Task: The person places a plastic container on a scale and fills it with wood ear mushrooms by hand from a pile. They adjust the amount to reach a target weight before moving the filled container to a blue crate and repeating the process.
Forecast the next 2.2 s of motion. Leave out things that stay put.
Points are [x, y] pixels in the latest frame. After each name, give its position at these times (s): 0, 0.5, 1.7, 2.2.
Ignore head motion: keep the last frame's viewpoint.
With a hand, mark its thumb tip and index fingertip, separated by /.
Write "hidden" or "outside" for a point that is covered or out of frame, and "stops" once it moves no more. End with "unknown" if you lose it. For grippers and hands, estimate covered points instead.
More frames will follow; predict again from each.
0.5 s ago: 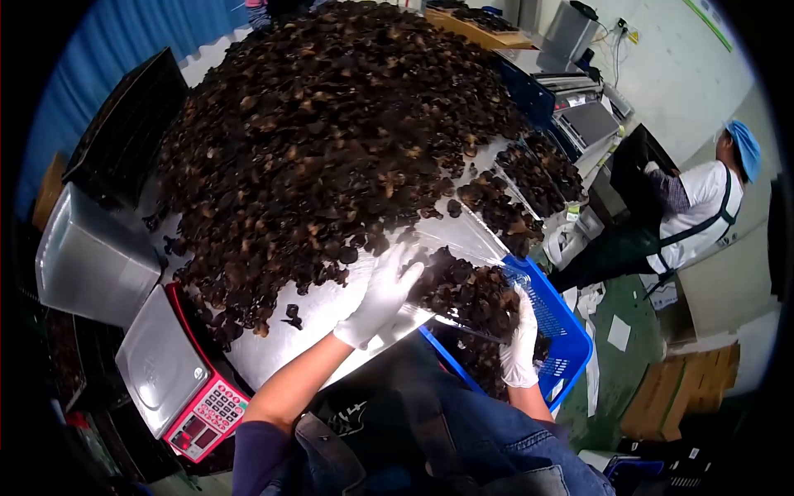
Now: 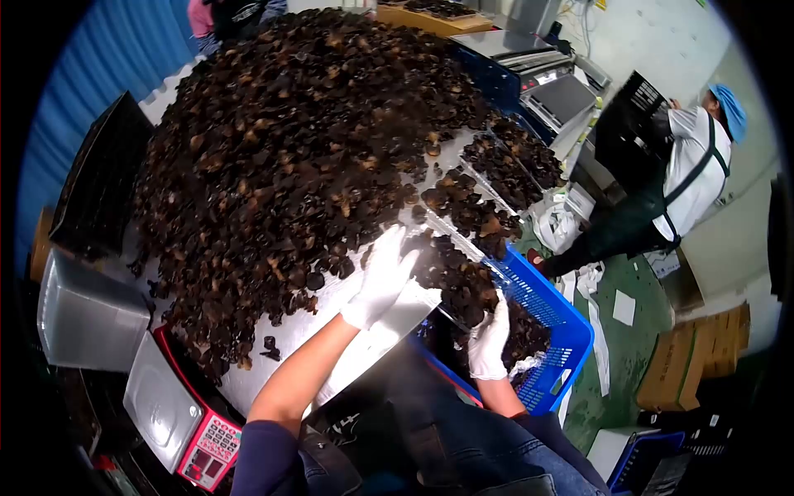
clear plastic container of wood ear mushrooms: [454, 279] [440, 269] stops
left hand: [414, 255]/[403, 232] [383, 282]/[386, 266] [356, 229]/[352, 233] [387, 218]/[394, 214]
right hand: [501, 298]/[491, 285] [493, 294]/[477, 285] [491, 348]/[480, 336] [487, 340]/[478, 333]

